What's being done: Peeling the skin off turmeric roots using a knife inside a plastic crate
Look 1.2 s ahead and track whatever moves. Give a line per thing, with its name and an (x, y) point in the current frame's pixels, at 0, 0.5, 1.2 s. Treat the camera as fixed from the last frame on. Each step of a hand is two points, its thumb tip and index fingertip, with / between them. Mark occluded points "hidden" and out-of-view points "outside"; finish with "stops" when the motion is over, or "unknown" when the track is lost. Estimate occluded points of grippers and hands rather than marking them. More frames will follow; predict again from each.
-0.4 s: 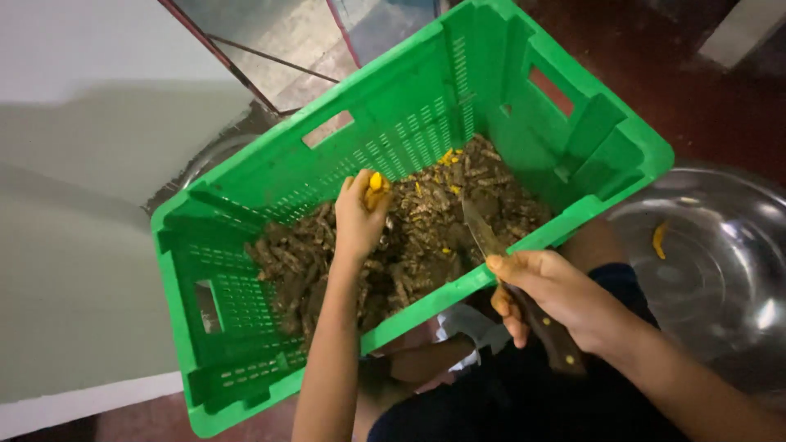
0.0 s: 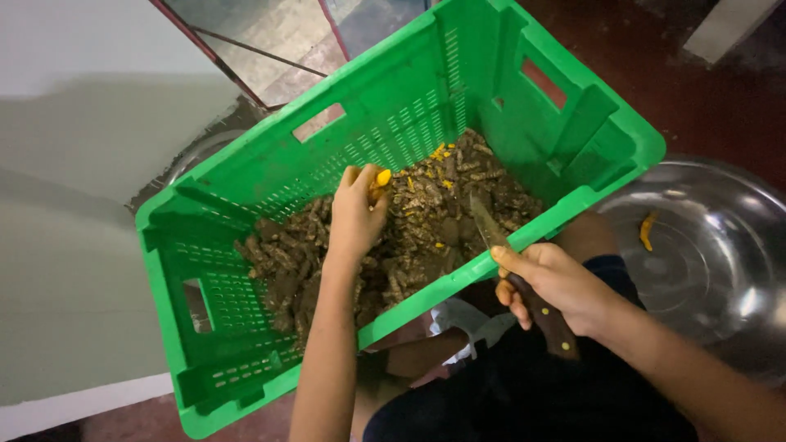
knife with wooden handle: (517, 281) (567, 346) (494, 201)
partly peeled turmeric root: (379, 184) (381, 185) (412, 192)
left hand: (379, 198)/(383, 178) (383, 199)/(381, 181) (409, 175)/(406, 166)
right hand: (492, 251)/(504, 281) (548, 331)/(563, 358) (454, 230)/(472, 205)

